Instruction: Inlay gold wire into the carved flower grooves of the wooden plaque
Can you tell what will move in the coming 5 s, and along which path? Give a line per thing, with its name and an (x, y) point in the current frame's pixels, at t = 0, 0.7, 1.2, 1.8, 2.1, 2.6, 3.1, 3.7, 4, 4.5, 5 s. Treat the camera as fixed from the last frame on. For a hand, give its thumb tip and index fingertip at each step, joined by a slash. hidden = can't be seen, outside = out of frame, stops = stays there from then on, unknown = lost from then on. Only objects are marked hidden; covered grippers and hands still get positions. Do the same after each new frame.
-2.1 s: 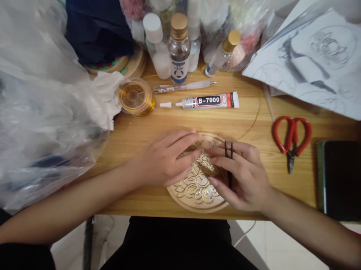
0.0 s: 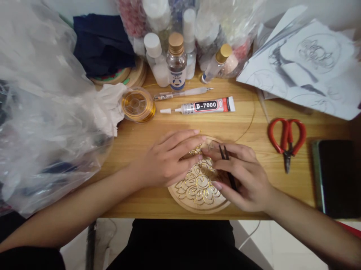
black tweezers: (229, 167) (246, 155) (251, 151) (230, 171) (224, 173) (216, 174) (216, 175) (275, 168) (272, 183) (268, 184) (260, 186)
left hand: (190, 165)/(201, 157) (199, 195)/(210, 154) (198, 195)/(209, 153) (196, 179)/(193, 148) (196, 177)/(202, 143) (185, 143)/(196, 134) (180, 139)/(196, 135) (182, 133)/(190, 131) (202, 128)/(201, 132) (200, 127)/(200, 128) (198, 122)/(199, 128)
right hand: (214, 180)/(212, 169) (225, 171)/(227, 158) (233, 168)/(232, 153) (231, 206)/(213, 169) (220, 207)/(209, 175) (199, 207)/(205, 181) (200, 202)/(207, 182) (275, 164)/(251, 161) (291, 174)/(266, 173) (292, 181)/(271, 174) (268, 200)/(248, 179)

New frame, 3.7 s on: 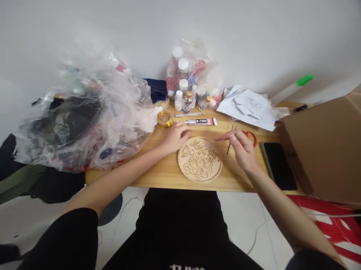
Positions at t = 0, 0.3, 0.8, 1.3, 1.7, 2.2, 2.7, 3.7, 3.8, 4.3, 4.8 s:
black tweezers: (231, 140) (235, 154) (235, 157) (229, 155) (243, 153) (247, 154) (205, 162) (203, 159) (209, 152) (203, 160) (199, 161)
left hand: (190, 132)/(194, 132) (200, 131)/(200, 133) (199, 130)/(199, 131) (198, 128)/(199, 131) (195, 130)/(201, 128) (199, 130)/(198, 132) (201, 141)/(196, 138) (201, 140)/(200, 136) stops
right hand: (229, 136)/(223, 141) (240, 146)/(232, 150) (243, 152)/(236, 151) (233, 159)/(225, 154) (261, 151)/(239, 147) (266, 152)/(242, 145) (199, 176)/(199, 162) (199, 166)/(197, 158) (213, 155)/(206, 154) (199, 170)/(195, 159) (187, 178)/(190, 163)

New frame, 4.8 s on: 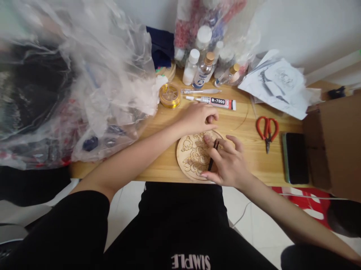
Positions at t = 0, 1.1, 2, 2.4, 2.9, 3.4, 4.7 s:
black tweezers: (213, 155) (215, 154) (209, 157) (206, 157) (228, 144) (214, 152) (227, 138)
right hand: (199, 175)/(201, 156) (212, 165)/(208, 153) (194, 179)/(203, 159) (190, 180)/(199, 158) (228, 151)/(220, 147) (207, 171)/(203, 152) (229, 143)/(220, 145)

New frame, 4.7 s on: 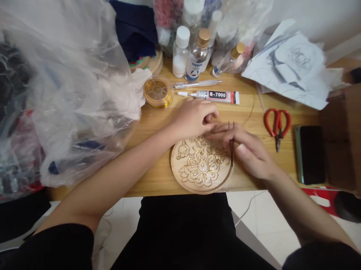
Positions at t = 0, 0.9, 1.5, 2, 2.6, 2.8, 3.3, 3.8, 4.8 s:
black tweezers: (232, 145) (265, 157) (357, 239) hidden hidden hidden hidden hidden hidden
round wooden plaque with carved flowers: (202, 160) (202, 160) (202, 165) (226, 169) stops
left hand: (213, 124)/(214, 120) (213, 124)/(215, 121) (194, 157)/(182, 130) (263, 190)/(252, 152) unknown
right hand: (235, 153)/(224, 152) (274, 151)/(252, 158) outside/(355, 212) unknown

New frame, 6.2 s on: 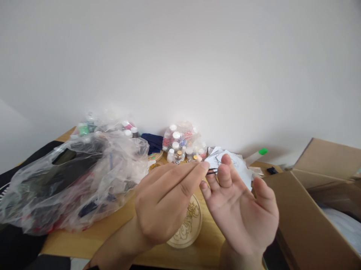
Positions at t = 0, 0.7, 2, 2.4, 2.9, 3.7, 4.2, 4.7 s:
right hand: (259, 173)/(234, 155) (259, 174)/(233, 155) (263, 178)/(234, 156) (261, 177)/(232, 155) (262, 176)/(236, 155) (266, 179)/(236, 156) (267, 183)/(237, 156) (266, 179)/(236, 156)

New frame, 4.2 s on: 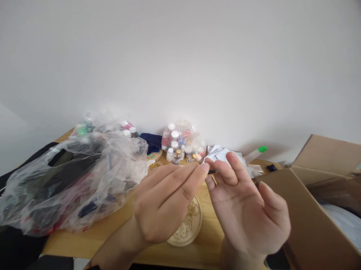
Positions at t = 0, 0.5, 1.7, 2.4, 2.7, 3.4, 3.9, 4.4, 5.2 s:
black tweezers: (210, 172) (208, 171) (209, 171) (211, 172) (212, 173) (212, 174) (217, 178) (208, 172) (192, 184)
right hand: (266, 181)/(235, 154) (264, 177)/(234, 155) (266, 179)/(238, 155) (265, 179)/(237, 155) (264, 177)/(236, 155) (263, 177)/(232, 155) (261, 177)/(231, 154) (264, 178)/(237, 154) (263, 179)/(234, 154)

